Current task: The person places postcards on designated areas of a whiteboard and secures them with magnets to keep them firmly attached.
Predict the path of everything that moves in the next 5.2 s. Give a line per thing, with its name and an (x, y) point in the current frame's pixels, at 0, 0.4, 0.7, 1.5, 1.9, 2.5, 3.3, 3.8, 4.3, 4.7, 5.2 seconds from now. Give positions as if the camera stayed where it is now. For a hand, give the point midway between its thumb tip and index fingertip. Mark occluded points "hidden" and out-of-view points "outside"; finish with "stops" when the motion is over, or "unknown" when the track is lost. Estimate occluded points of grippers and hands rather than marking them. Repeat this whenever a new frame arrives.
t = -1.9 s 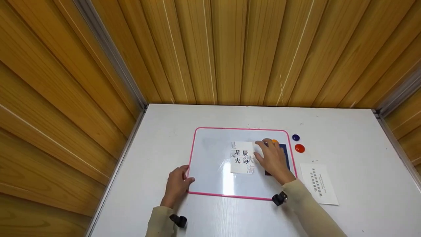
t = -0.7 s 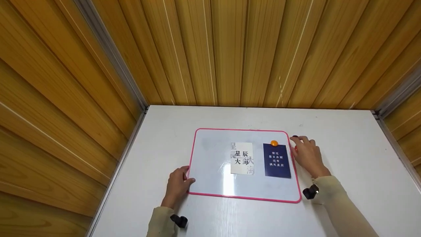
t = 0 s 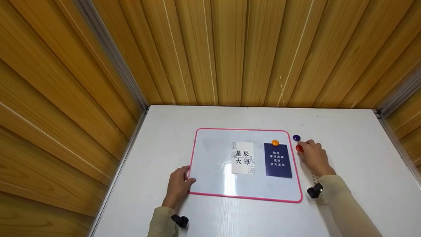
red round magnet: (299, 148) (299, 148) (299, 148) (299, 148) (299, 145) (291, 142) (277, 141) (271, 141) (266, 141) (262, 141) (256, 142)
right hand: (302, 150) (303, 151) (302, 151) (302, 150) (301, 146) (294, 144) (280, 142) (274, 143) (269, 143) (264, 143) (259, 144)

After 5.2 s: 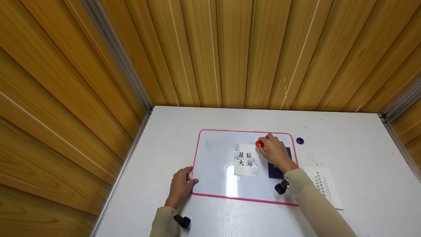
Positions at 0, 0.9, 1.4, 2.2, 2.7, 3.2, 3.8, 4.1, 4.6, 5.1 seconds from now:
red round magnet: (259, 144) (253, 143) (250, 143) (246, 143) stops
right hand: (262, 146) (255, 145) (251, 144) (247, 145) (246, 145) (246, 146) (246, 146) (246, 146) (246, 145) (253, 143)

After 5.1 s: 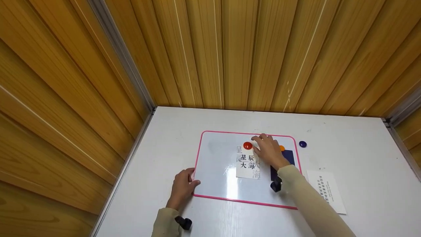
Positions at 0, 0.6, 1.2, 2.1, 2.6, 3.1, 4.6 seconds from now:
right hand: (255, 146) (270, 146) (302, 155) (329, 179) (329, 188) (329, 190) (334, 190)

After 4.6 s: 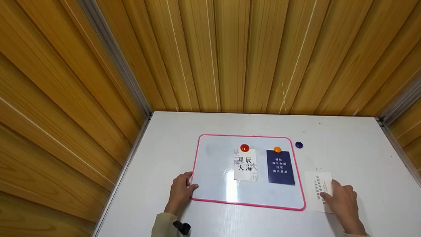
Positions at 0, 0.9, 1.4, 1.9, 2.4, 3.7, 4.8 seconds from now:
white postcard with small vertical text: (322, 192) (320, 188) (323, 181) (318, 175) (313, 172) (293, 165) (259, 155)
right hand: (331, 190) (334, 181) (334, 178) (328, 172) (323, 169) (301, 163) (267, 156)

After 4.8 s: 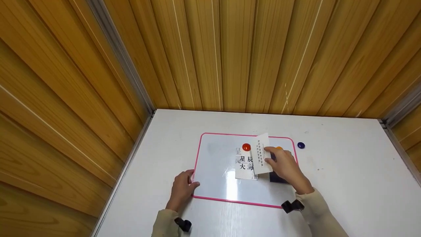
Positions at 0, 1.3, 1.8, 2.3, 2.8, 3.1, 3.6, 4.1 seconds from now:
white postcard with small vertical text: (261, 154) (226, 155) (220, 156) (217, 159) (216, 161) stops
right hand: (269, 156) (232, 156) (227, 157) (226, 163) (225, 165) stops

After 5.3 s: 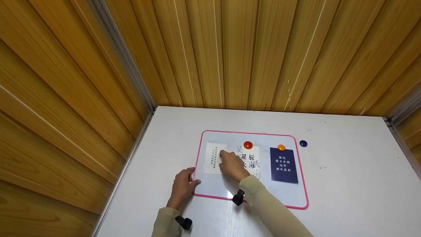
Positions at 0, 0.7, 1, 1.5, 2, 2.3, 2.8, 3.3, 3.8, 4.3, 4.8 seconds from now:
right hand: (224, 163) (223, 160) (225, 157) (226, 155) (232, 152) (241, 149) (262, 142) (283, 138) (297, 138) (304, 144) (306, 147)

